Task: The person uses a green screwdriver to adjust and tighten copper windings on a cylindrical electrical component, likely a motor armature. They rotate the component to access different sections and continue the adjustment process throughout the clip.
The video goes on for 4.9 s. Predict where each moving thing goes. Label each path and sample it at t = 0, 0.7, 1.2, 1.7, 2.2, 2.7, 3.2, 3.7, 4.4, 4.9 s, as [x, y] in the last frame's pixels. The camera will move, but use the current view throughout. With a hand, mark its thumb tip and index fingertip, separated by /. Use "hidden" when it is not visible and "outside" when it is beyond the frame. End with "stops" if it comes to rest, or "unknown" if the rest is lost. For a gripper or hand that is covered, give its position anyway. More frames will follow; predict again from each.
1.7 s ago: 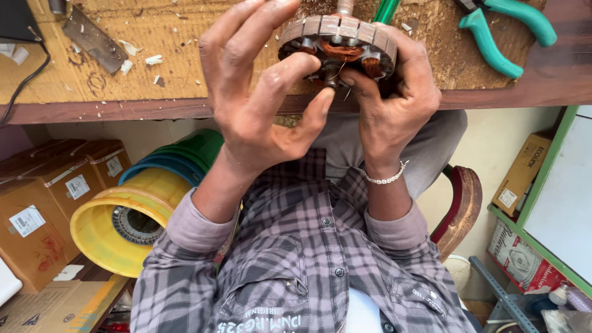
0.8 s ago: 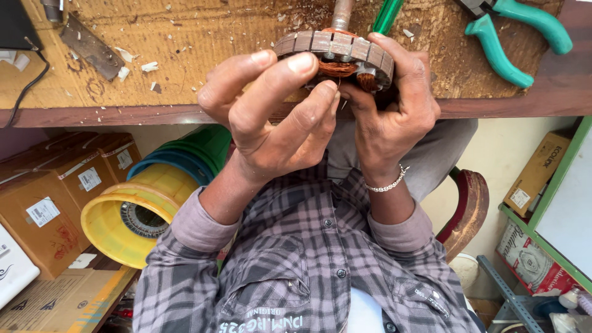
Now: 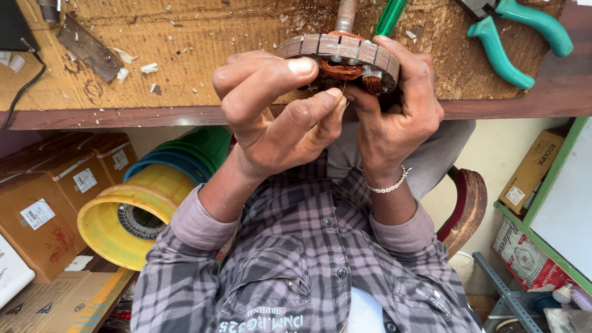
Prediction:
round motor stator with copper windings: [339, 56] [340, 55] [342, 61] [336, 58] [339, 54] [335, 46] [331, 47] stops
green-handled screwdriver: [388, 20] [388, 20] [388, 20] [409, 41] [553, 123] [535, 100] [493, 35] [469, 40] [453, 87] [446, 91]
left hand: [353, 99]/[335, 99] [344, 92]/[326, 93] [345, 95]/[330, 94] [341, 66]/[347, 64] [330, 72]/[316, 79] [337, 68]/[309, 37] [329, 62]/[310, 42] [326, 59]/[312, 42] [333, 63]/[308, 43] [338, 71]/[304, 39]
right hand: [336, 86]/[382, 46] [336, 79]/[383, 47] [385, 100]/[402, 50] [398, 76]/[422, 58] outside/[542, 114] [581, 132]/[566, 72] [526, 70]/[523, 2] [460, 61]/[484, 25] [461, 93]/[457, 87] [470, 83]/[456, 86]

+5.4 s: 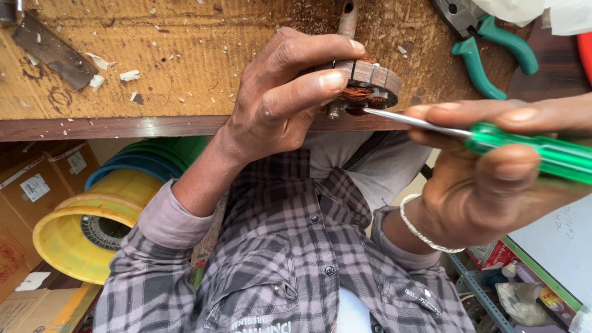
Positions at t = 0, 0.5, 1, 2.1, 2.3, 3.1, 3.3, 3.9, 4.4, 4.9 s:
green-handled screwdriver: [495, 142] [469, 129] [442, 151] [448, 102] [466, 108] [491, 123] [482, 121] [472, 107] [479, 113] [484, 115]
left hand: [346, 96]/[338, 80] [345, 92]/[332, 77] [345, 93]/[336, 81] [342, 95]/[332, 86] [338, 99]/[328, 85] [340, 102]/[327, 92] [338, 94]/[323, 87] [355, 101]/[336, 101] [357, 101]/[338, 98] [360, 108]/[337, 110]
right hand: [511, 161]/[514, 115] [473, 148]/[482, 106] [425, 163]/[459, 131] [477, 106]/[462, 101] [503, 110]/[480, 104] [510, 136]/[499, 123] [497, 132]/[495, 115] [496, 117]/[482, 106] [505, 123]/[490, 106] [507, 127]/[497, 107]

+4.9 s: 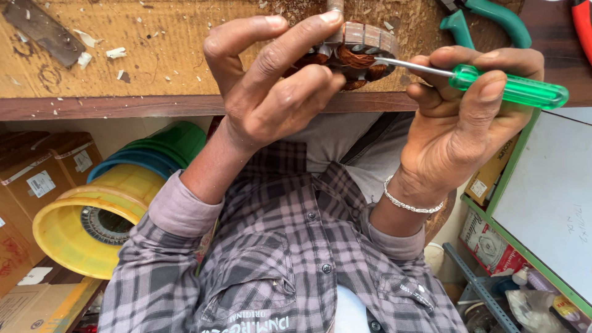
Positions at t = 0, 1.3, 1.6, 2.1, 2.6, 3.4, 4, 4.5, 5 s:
green-handled screwdriver: [472, 79] [445, 133] [422, 149] [432, 119] [487, 113] [501, 89] [490, 84] [466, 94] [428, 132]
left hand: [344, 75]/[319, 75] [330, 58]/[324, 67] [327, 57]/[321, 69] [331, 60]/[310, 51] [329, 57]/[309, 43] [329, 58]/[306, 39] [329, 55]/[304, 38] [326, 53]/[302, 33] [324, 57]/[309, 35]
right hand: [494, 87]/[486, 71] [437, 129]/[468, 107] [408, 137]/[442, 127] [426, 119]/[449, 94] [494, 126]/[485, 99] [461, 75]/[477, 62] [442, 70]/[468, 54] [423, 83]/[457, 66] [401, 137]/[420, 107]

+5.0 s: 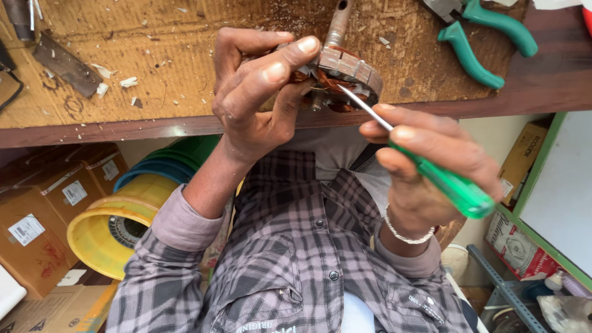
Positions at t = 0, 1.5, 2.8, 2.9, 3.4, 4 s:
green-handled screwdriver: [414, 153] [382, 153] [419, 99] [412, 97] [406, 98] [467, 112]
left hand: [314, 79]/[290, 67] [324, 87]/[312, 82] [322, 87]/[307, 88] [321, 91]/[306, 92] [333, 93]/[308, 87] [335, 103]/[311, 89]
right hand: [387, 159]/[406, 127] [359, 153]/[366, 141] [409, 102]/[407, 78] [402, 95]/[401, 76] [389, 91]/[392, 78] [475, 132]/[462, 87]

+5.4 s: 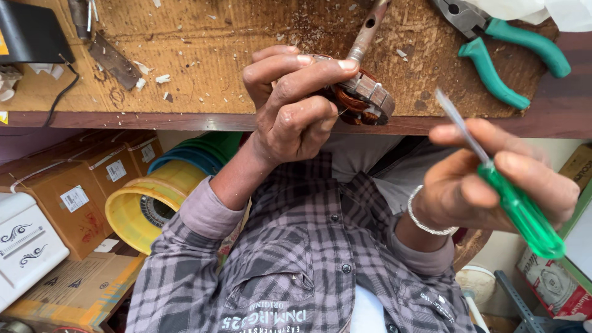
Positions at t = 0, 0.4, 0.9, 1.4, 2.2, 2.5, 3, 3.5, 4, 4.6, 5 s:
round motor stator with copper windings: [347, 87] [347, 84] [355, 91] [352, 91] [339, 98] [344, 97] [344, 98] [345, 96] [347, 94] [348, 100] [345, 100]
green-handled screwdriver: [497, 179] [418, 176] [445, 158] [453, 145] [381, 192] [384, 188] [381, 187] [371, 186] [361, 185] [368, 178] [388, 185]
left hand: [344, 121]/[331, 108] [352, 113]/[344, 99] [351, 113]/[341, 107] [351, 106]/[341, 101] [336, 104]/[328, 97] [337, 103]/[327, 102] [345, 114]/[336, 107] [355, 111]/[348, 109] [357, 120]/[359, 107] [348, 98]/[337, 98] [341, 102]/[334, 102]
right hand: [480, 197]/[518, 153] [392, 183]/[423, 145] [437, 179]/[453, 135] [448, 160]/[451, 128] [356, 172]/[387, 158] [360, 178]/[392, 158] [358, 179]/[387, 154] [353, 157]/[366, 150] [341, 156]/[353, 152] [345, 164]/[369, 147] [369, 185]/[393, 159]

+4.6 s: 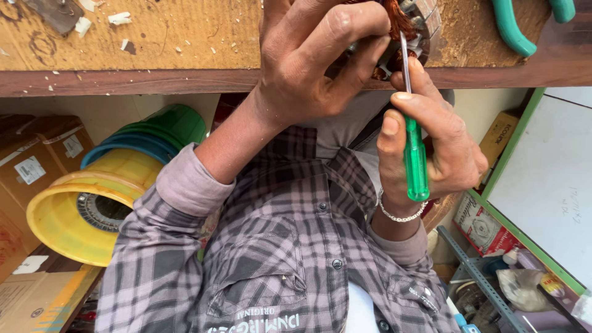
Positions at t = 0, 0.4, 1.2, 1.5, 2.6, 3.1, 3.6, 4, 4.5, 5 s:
round motor stator with copper windings: [390, 28] [386, 28] [387, 33] [386, 31] [398, 28] [397, 29] [391, 37] [378, 34] [390, 29] [391, 35]
green-handled screwdriver: [412, 125] [426, 134] [456, 104] [480, 135] [487, 102] [500, 83] [471, 135] [497, 110] [523, 66] [529, 53]
left hand: [387, 27]/[379, 23] [379, 32]/[372, 31] [372, 45]/[380, 42] [374, 42]/[380, 38] [380, 79]/[371, 23] [385, 61]/[381, 26] [372, 36]/[389, 13] [362, 29]/[365, 15] [374, 26]/[372, 8] [368, 28]/[374, 18]
right hand: [387, 108]/[407, 90] [409, 133]/[424, 106] [454, 114]/[460, 77] [490, 160]/[480, 106] [494, 127]/[486, 75] [521, 81]/[489, 67] [444, 107]/[457, 86] [489, 94]/[474, 85] [499, 63]/[474, 67] [510, 66]/[480, 67]

